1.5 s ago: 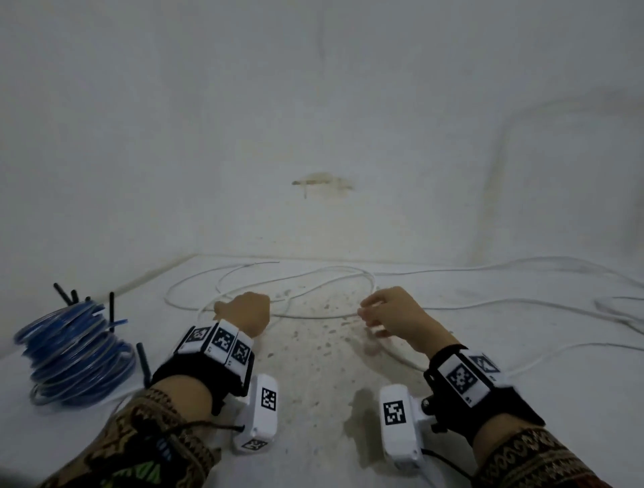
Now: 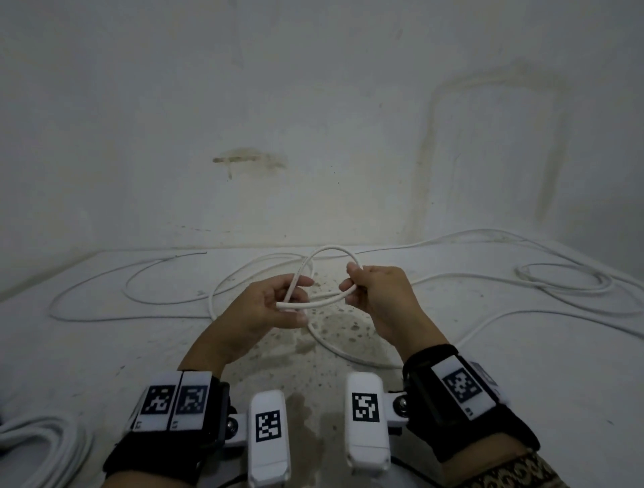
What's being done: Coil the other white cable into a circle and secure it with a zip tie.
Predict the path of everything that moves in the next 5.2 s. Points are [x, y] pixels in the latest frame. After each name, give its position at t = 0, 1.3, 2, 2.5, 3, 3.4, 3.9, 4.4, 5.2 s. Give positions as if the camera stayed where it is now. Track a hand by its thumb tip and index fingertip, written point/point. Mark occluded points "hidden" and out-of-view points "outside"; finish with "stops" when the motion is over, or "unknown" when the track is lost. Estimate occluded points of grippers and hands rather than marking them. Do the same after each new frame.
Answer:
white cable: [320, 280] [308, 281] [312, 287] [316, 294] [313, 297] [313, 297] [318, 300] [314, 300] [281, 266]
left hand: [310, 323]/[313, 289] [285, 256]/[293, 264] [298, 265]/[311, 274] [306, 271]/[317, 286] [308, 271]/[315, 298] [314, 277]/[327, 293] [322, 289]/[337, 306] [315, 280]/[327, 300] [242, 237]/[245, 269]
right hand: [349, 266]/[342, 281] [334, 297]/[327, 283] [317, 302]/[326, 268] [321, 271]/[317, 260] [317, 282]/[304, 273] [321, 275]/[312, 281] [337, 263]/[328, 268] [326, 273]/[314, 278] [302, 299]/[300, 302]

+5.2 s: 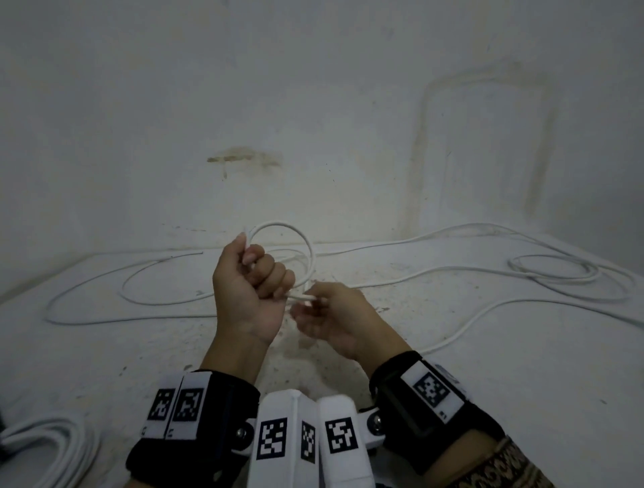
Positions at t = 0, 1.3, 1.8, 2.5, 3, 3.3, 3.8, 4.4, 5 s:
white cable: [284, 262] [315, 342] [316, 349] [314, 347] [356, 273] [380, 266] [334, 295] [322, 307] [330, 230]
left hand: [245, 234]/[250, 264] [315, 304]/[300, 313] [317, 314]/[308, 325] [302, 294]/[308, 309] [266, 293]/[266, 293] [242, 290]/[239, 273] [346, 288]/[324, 245] [322, 286]/[331, 290] [321, 205]/[323, 216]
right hand: [305, 294]/[303, 297] [307, 315]/[320, 323] [310, 319]/[323, 323] [316, 310]/[327, 317] [377, 256]/[371, 265] [410, 258]/[400, 264] [352, 269]/[342, 275] [336, 273]/[340, 293] [341, 195]/[335, 200]

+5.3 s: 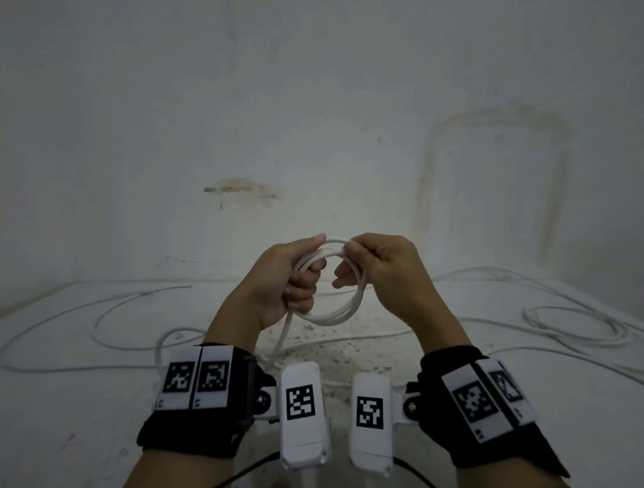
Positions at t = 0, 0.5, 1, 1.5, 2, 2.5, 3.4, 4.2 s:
white cable: [328, 284] [285, 231] [259, 222] [263, 246] [221, 236] [270, 249] [332, 327] [350, 343]
left hand: [324, 233]/[314, 268] [245, 191]/[256, 234] [208, 196]/[234, 230] [220, 211]/[234, 240] [171, 215]/[195, 243] [237, 223]/[243, 246] [347, 278]/[324, 298] [320, 290]/[333, 279]
right hand: [350, 243]/[339, 260] [336, 247]/[325, 305] [338, 238]/[323, 263] [413, 247]/[394, 269] [322, 321]/[336, 359] [357, 246]/[340, 274] [345, 281]/[338, 300] [343, 312]/[342, 324]

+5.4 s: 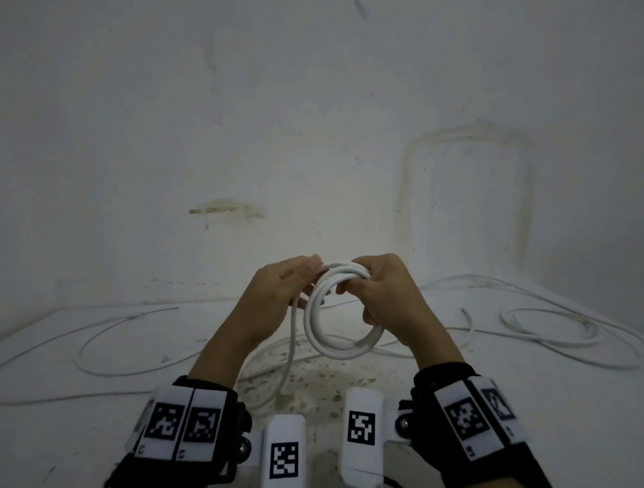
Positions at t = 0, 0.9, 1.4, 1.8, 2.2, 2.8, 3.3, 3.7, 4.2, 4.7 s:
white cable: [343, 311] [323, 288] [301, 274] [234, 243] [271, 257] [314, 309] [306, 320] [314, 321] [332, 367] [347, 289]
left hand: [318, 255]/[336, 279] [311, 248]/[303, 274] [276, 229]/[264, 268] [191, 216]/[207, 258] [237, 227]/[246, 260] [304, 262]/[289, 288] [305, 265]/[283, 294] [310, 263]/[303, 300] [301, 300]/[317, 300] [296, 271]/[321, 278]
right hand: [349, 280]/[342, 294] [323, 267]/[322, 270] [330, 237]/[322, 260] [281, 280]/[273, 355] [329, 257]/[319, 276] [319, 259]/[314, 278] [296, 287]/[313, 308] [314, 305]/[326, 308] [311, 346]/[321, 345] [356, 263]/[365, 274]

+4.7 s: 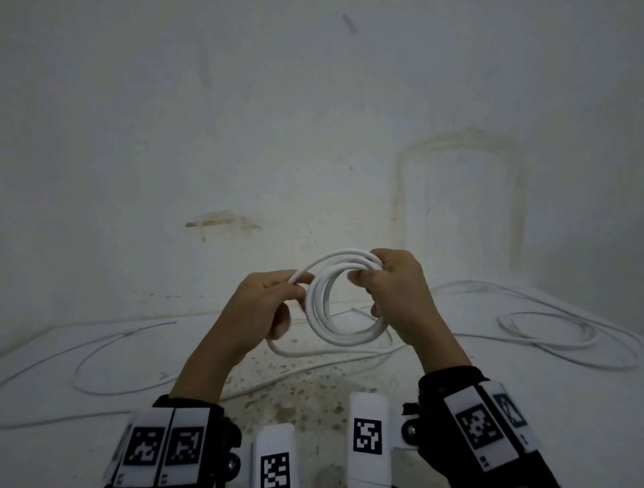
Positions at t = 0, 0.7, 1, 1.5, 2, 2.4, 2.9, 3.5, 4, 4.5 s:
white cable: [345, 299] [319, 295] [316, 306] [279, 277] [282, 272] [321, 327] [320, 331] [341, 366] [326, 315] [315, 303]
left hand: [295, 283]/[319, 289] [302, 253]/[295, 286] [302, 267]/[292, 298] [245, 243]/[248, 275] [251, 237]/[260, 266] [312, 274]/[308, 303] [310, 279]/[304, 314] [298, 302]/[297, 311] [297, 273]/[323, 308] [296, 263]/[290, 291]
right hand: [353, 273]/[362, 284] [328, 271]/[329, 281] [325, 286]/[332, 295] [334, 259]/[332, 284] [338, 268]/[329, 286] [313, 280]/[312, 300] [319, 315]/[330, 315] [324, 346]/[334, 344] [330, 291]/[343, 300] [314, 268]/[326, 282]

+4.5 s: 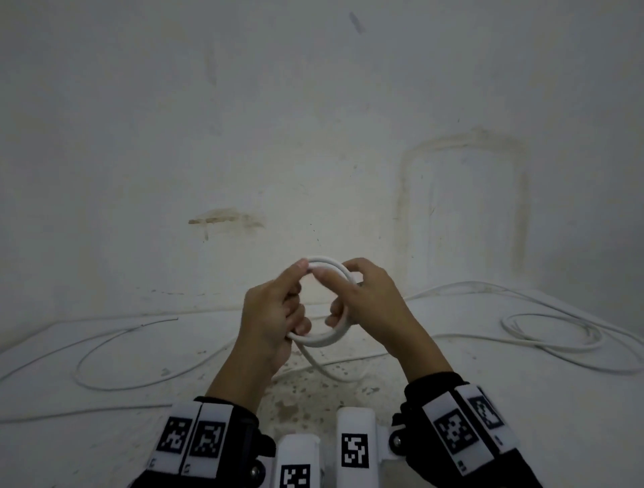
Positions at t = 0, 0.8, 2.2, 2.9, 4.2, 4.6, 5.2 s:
white cable: [320, 302] [294, 284] [325, 340] [318, 323] [337, 409] [325, 426] [320, 427]
left hand: [302, 261]/[295, 289] [265, 249]/[259, 280] [313, 318]/[312, 327] [308, 299]/[302, 311] [312, 334]/[321, 388] [300, 350]/[303, 401] [291, 353]/[297, 404]
right hand: [320, 267]/[331, 281] [333, 267]/[313, 278] [313, 307]/[318, 306] [321, 282]/[329, 296] [451, 333]/[462, 349] outside [567, 401]/[561, 387]

